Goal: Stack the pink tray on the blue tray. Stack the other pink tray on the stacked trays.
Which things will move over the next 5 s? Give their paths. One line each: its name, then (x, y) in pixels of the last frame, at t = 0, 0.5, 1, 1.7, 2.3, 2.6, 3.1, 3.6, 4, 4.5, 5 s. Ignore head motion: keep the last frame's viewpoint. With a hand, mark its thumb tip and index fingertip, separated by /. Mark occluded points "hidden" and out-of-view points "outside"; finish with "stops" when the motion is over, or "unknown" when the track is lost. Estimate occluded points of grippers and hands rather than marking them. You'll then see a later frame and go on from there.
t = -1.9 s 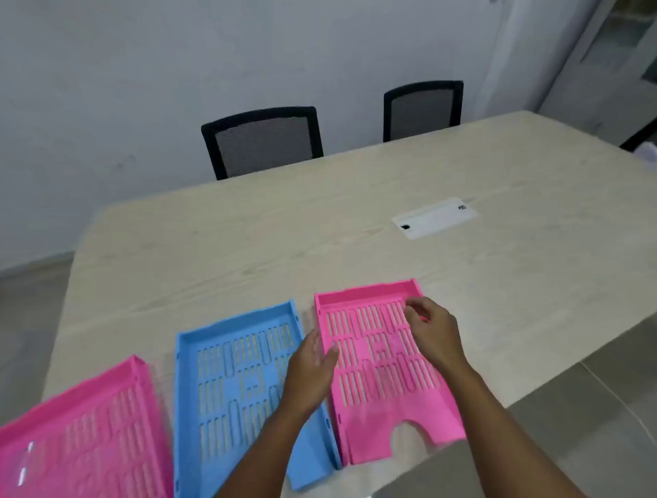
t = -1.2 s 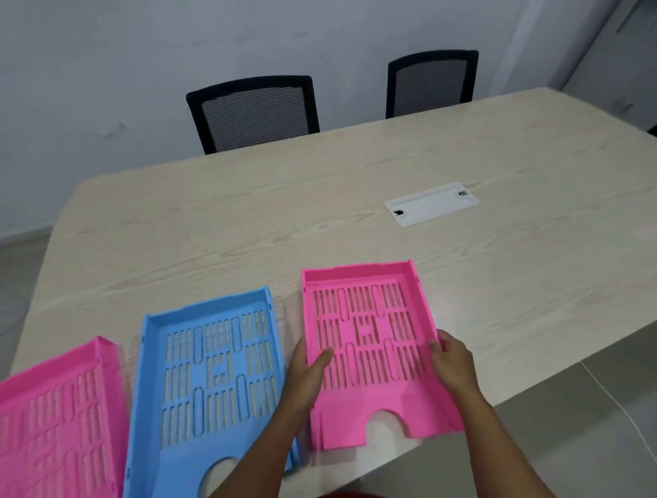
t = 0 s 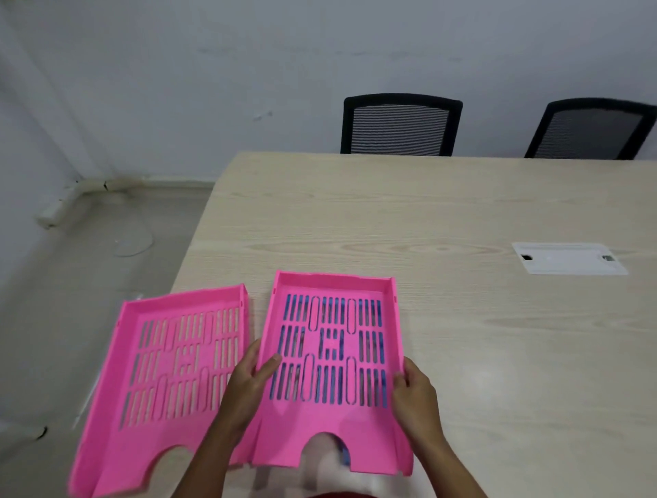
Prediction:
pink plastic document tray: (331, 357) (328, 351) (348, 347) (345, 347) (345, 347) (345, 347) (345, 347) (345, 347) hidden hidden hidden
pink plastic document tray: (179, 374) (179, 374) (179, 374) (179, 374) (166, 365) (158, 324) (307, 319) (347, 329) (348, 336) (356, 334) (360, 338)
left hand: (282, 351)/(264, 327) (278, 342)/(263, 323) (296, 349)/(279, 326) (138, 369)/(122, 348) (96, 384)/(105, 370) (59, 349)/(86, 324) (236, 325)/(244, 298) (300, 341)/(297, 316) (299, 353)/(283, 326) (306, 348)/(292, 322) (315, 358)/(299, 328)
right hand: (401, 377)/(385, 375) (398, 368)/(383, 369) (415, 347)/(423, 325) (230, 340)/(238, 314) (213, 351)/(220, 332) (221, 315)/(240, 292) (381, 326)/(374, 307) (419, 332)/(410, 312) (415, 341)/(407, 316) (423, 342)/(414, 314) (433, 347)/(422, 320)

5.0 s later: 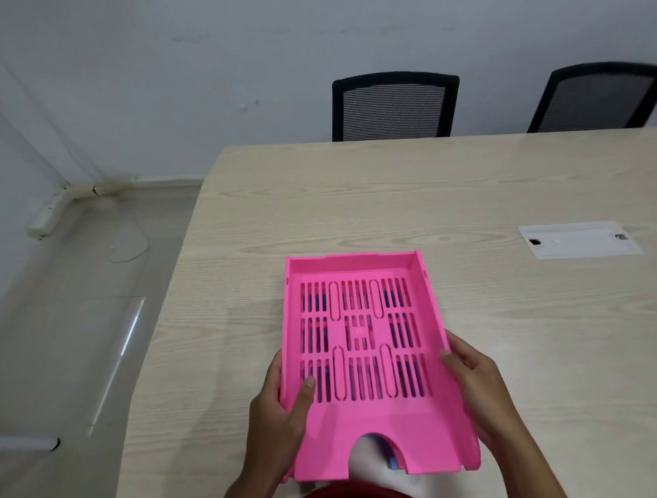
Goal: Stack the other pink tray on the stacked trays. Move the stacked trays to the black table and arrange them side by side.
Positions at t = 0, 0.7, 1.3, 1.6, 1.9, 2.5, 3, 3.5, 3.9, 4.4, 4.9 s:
pink plastic document tray: hidden (362, 353) (246, 391) (100, 474) outside outside outside outside outside stops
blue plastic document tray: (359, 363) (362, 359) (257, 393) (128, 464) outside outside outside outside outside stops
pink plastic document tray: (361, 349) (361, 343) (241, 384) (93, 467) outside outside outside outside outside outside outside
left hand: (314, 379)/(295, 345) (310, 343)/(309, 337) (172, 439)/(184, 417) outside outside outside unknown
right hand: (440, 355)/(427, 327) (423, 328)/(407, 332) (287, 339)/(277, 351) (119, 405)/(120, 423) outside outside outside outside outside outside outside

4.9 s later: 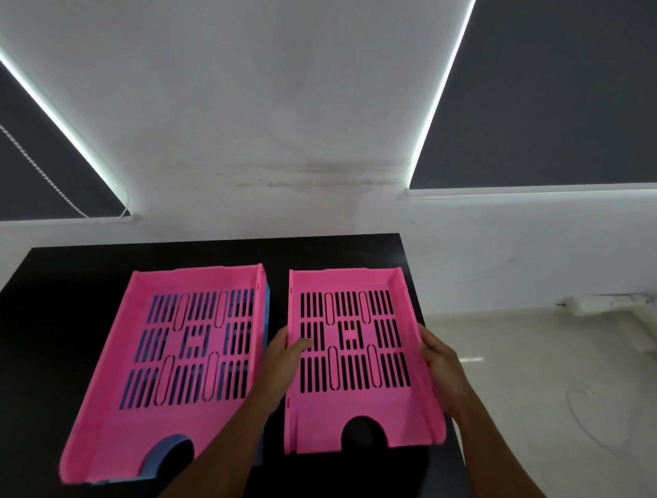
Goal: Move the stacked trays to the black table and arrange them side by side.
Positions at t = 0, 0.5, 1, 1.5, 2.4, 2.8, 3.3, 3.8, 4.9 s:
pink plastic document tray: (189, 357) (189, 357) (189, 357) (192, 356) (60, 369) (83, 368) (89, 371) (89, 371) (114, 327)
blue plastic document tray: (199, 363) (199, 363) (199, 363) (199, 363) (199, 363) (199, 363) (199, 363) (199, 366) (218, 315)
pink plastic document tray: (352, 347) (353, 348) (354, 347) (354, 347) (354, 347) (354, 347) (354, 347) (354, 347) (340, 309)
left hand: (313, 342)/(307, 326) (309, 333)/(300, 318) (184, 353)/(182, 322) (90, 363)/(103, 342) outside outside (86, 372)/(70, 338) (112, 396)/(107, 358) (145, 332)/(144, 304)
right hand: (418, 341)/(404, 324) (420, 342)/(403, 334) (328, 343)/(333, 324) (237, 352)/(247, 334) (45, 378)/(59, 352) (48, 378)/(98, 346) (197, 342)/(207, 329) (249, 375)/(279, 351) (262, 323)/(270, 309)

